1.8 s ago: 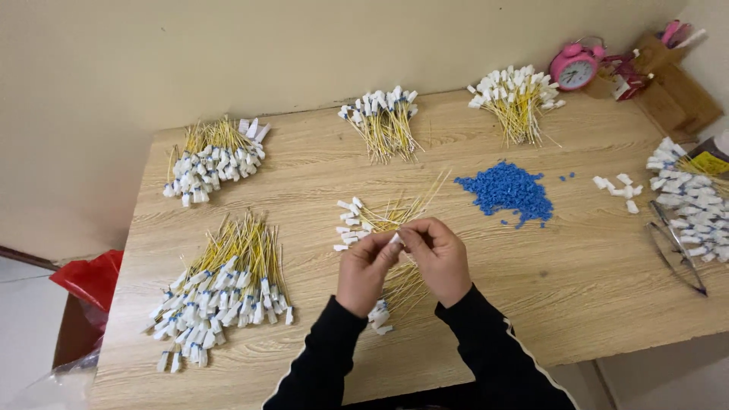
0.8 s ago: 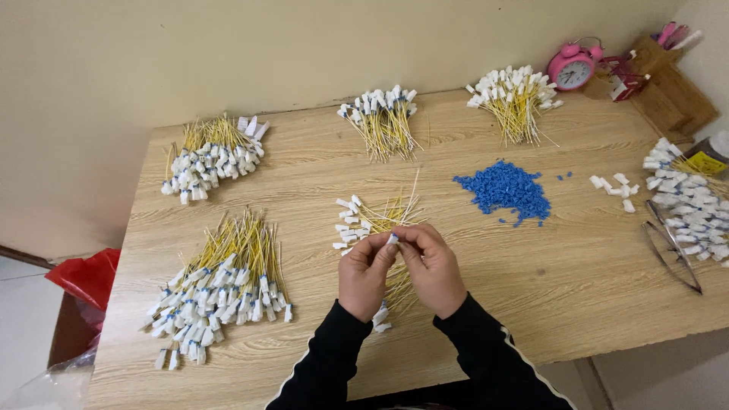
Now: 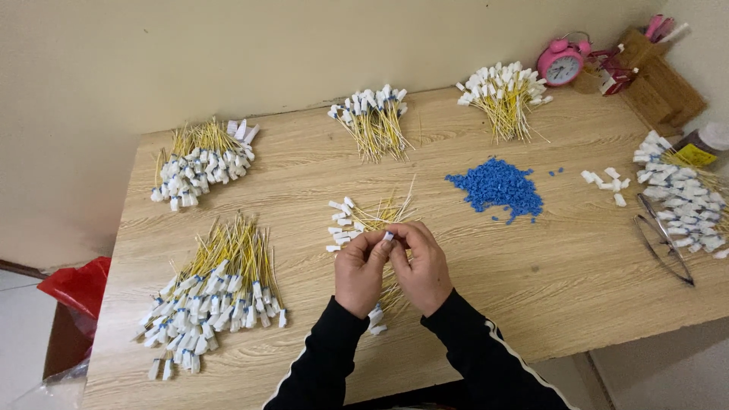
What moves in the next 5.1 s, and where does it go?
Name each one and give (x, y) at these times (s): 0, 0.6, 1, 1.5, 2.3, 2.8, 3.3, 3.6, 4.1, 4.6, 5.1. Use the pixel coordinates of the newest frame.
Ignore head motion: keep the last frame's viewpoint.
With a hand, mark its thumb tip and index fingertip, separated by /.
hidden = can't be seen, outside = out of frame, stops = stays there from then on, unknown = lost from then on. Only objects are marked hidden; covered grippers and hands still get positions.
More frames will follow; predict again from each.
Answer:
yellow wire with white connector: hidden hidden hidden hidden hidden (392, 240) (397, 251) (397, 251) (387, 254) hidden hidden
small blue clip: (391, 232) (375, 238) hidden hidden hidden hidden hidden hidden hidden hidden hidden
small blue clip: hidden hidden hidden hidden (440, 240) (403, 240) (400, 244) (395, 247) (389, 252) hidden hidden
left hand: (388, 239)/(390, 232) (374, 244)/(375, 238) (371, 273)/(374, 263) (347, 216)/(352, 206) (350, 219)/(349, 213) (383, 236)/(395, 232) (398, 261)/(401, 236) (397, 258)/(401, 238) (385, 258)/(391, 244) (365, 292)/(373, 279) (364, 230)/(367, 225)
right hand: (395, 240)/(386, 228) (440, 228)/(436, 217) (497, 219)/(502, 220) (465, 230)/(463, 230) (442, 244)/(437, 232) (405, 246)/(403, 239) (405, 245)/(400, 238) (406, 255)/(397, 238) (423, 253)/(417, 238) (509, 226)/(514, 221) (505, 240)/(501, 233)

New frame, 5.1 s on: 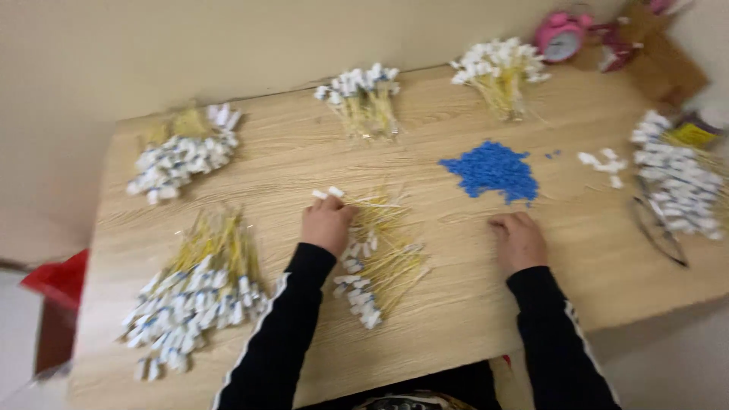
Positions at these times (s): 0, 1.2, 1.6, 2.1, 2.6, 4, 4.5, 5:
yellow wire with white connector: hidden (352, 232) (370, 245) (377, 247) (378, 248) hidden hidden hidden
yellow wire with white connector: (337, 192) (337, 192) (337, 192) (337, 192) (337, 192) hidden (324, 179) (383, 237)
left hand: (352, 219)/(356, 214) (345, 239)/(344, 224) (372, 254)/(365, 237) (379, 257)/(373, 244) (383, 257)/(376, 237) (333, 195)/(340, 189) (323, 182)/(327, 169) (377, 241)/(388, 227)
right hand: (496, 226)/(492, 219) (381, 243)/(378, 231) (379, 242)/(376, 238) (387, 244)/(385, 238) (386, 249)/(381, 241) (503, 214)/(507, 217) (436, 224)/(437, 213) (389, 235)/(389, 225)

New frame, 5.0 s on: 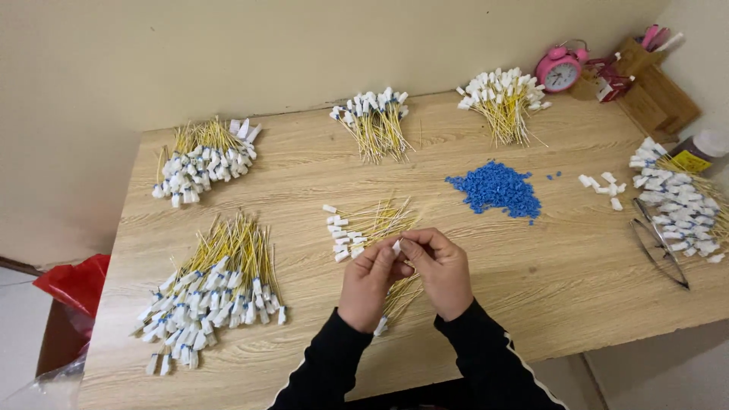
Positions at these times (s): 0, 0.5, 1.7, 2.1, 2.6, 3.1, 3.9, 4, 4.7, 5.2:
yellow wire with white connector: (330, 208) (330, 208) (330, 208) (330, 208) (341, 210) (352, 212) (376, 232) (377, 232) (377, 228) hidden
small blue clip: hidden hidden hidden hidden hidden (372, 213) (379, 227) (380, 227) (381, 227) hidden
left hand: (391, 249)/(401, 237) (403, 264)/(411, 243) (370, 278)/(375, 265) (365, 255)/(366, 246) (326, 234)/(334, 206) (354, 219)/(353, 205) (373, 240)/(380, 224) (372, 239)/(381, 225) (373, 234)/(381, 221) (369, 278)/(379, 266)
right hand: (403, 243)/(403, 235) (408, 250)/(407, 245) (522, 231)/(528, 229) (529, 222)/(534, 227) (447, 226)/(451, 217) (375, 218)/(375, 211) (388, 226)/(379, 221) (388, 227)/(378, 222) (404, 236)/(400, 216) (479, 220)/(487, 215)

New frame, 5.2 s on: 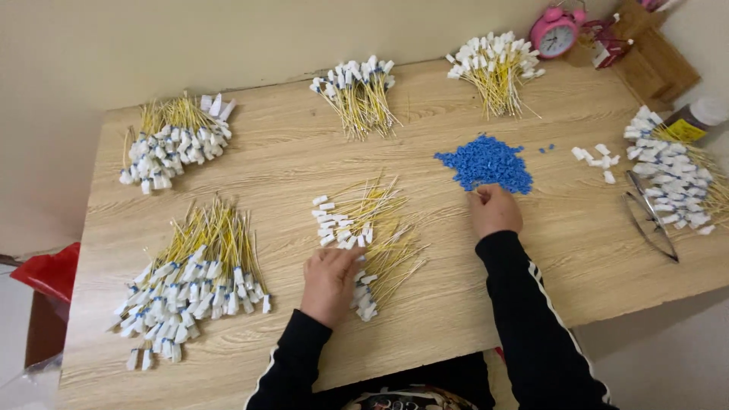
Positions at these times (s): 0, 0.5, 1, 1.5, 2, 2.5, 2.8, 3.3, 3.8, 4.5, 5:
yellow wire with white connector: (321, 200) (321, 200) hidden hidden hidden (361, 225) (361, 228) (360, 224) (349, 235) hidden hidden
small blue clip: hidden hidden hidden hidden (398, 207) (367, 217) (365, 222) (361, 222) (352, 234) hidden hidden
left hand: (358, 265)/(368, 251) (328, 230)/(328, 211) (332, 209)/(333, 199) (331, 206)/(330, 194) (326, 204)/(327, 193) (368, 228)/(356, 207) (365, 233)/(354, 211) (359, 230)/(352, 211) (350, 239)/(349, 219) (321, 246)/(323, 227) (229, 293)/(207, 274)
right hand: (471, 197)/(480, 192) (472, 200)/(473, 191) (429, 197)/(433, 190) (428, 190)/(428, 185) (394, 210)/(398, 203) (372, 215)/(370, 208) (370, 221)/(365, 213) (369, 237)/(358, 215) (413, 225)/(411, 201) (451, 181)/(455, 167) unknown

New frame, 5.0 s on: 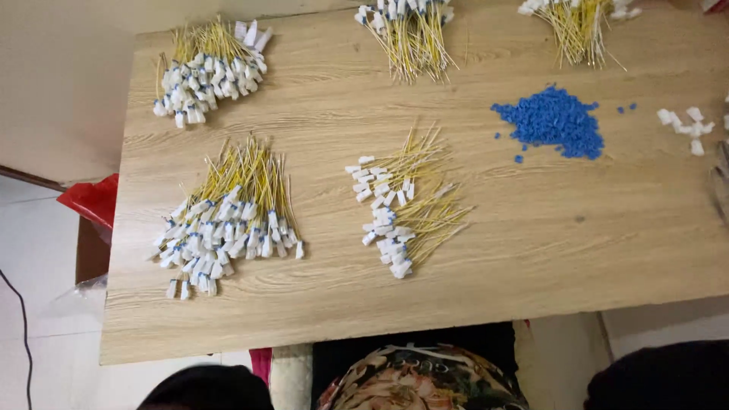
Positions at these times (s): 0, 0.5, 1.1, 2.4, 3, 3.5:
small blue clip: (498, 136) (498, 136) (498, 136) (481, 183) hidden hidden
left hand: (268, 256)/(244, 233) (309, 223)/(296, 189) (353, 202)/(352, 182) (367, 200)/(363, 187) (404, 187)/(398, 167) (373, 188)/(373, 171)

